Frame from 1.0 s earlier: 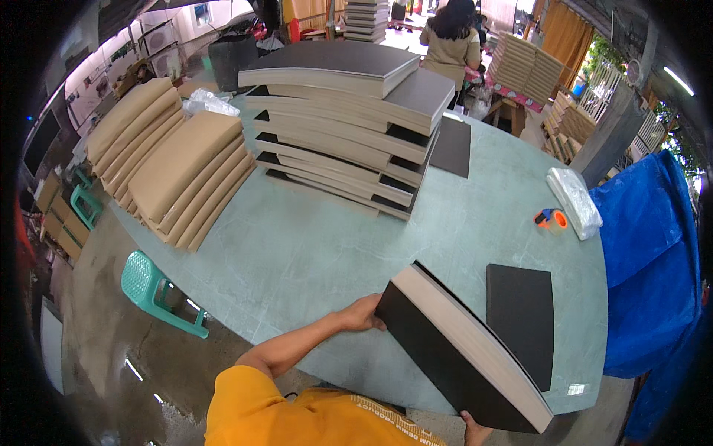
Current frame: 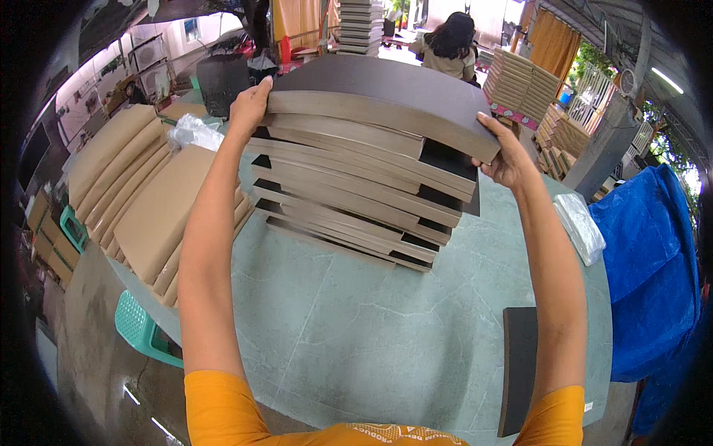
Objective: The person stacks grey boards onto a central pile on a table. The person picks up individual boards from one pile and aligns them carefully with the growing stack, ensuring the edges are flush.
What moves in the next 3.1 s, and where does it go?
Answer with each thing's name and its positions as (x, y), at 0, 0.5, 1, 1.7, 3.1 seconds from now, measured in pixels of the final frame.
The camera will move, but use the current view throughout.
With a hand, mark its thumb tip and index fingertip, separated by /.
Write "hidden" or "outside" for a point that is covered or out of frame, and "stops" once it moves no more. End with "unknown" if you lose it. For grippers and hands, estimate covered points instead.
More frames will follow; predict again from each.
left hand: (270, 77)/(266, 92) (372, 285)/(368, 272) (402, 284)/(396, 264) (407, 260)/(398, 235) (433, 196)/(420, 159)
right hand: (483, 115)/(473, 134) (476, 312)/(470, 321) (459, 336)/(462, 341) stops

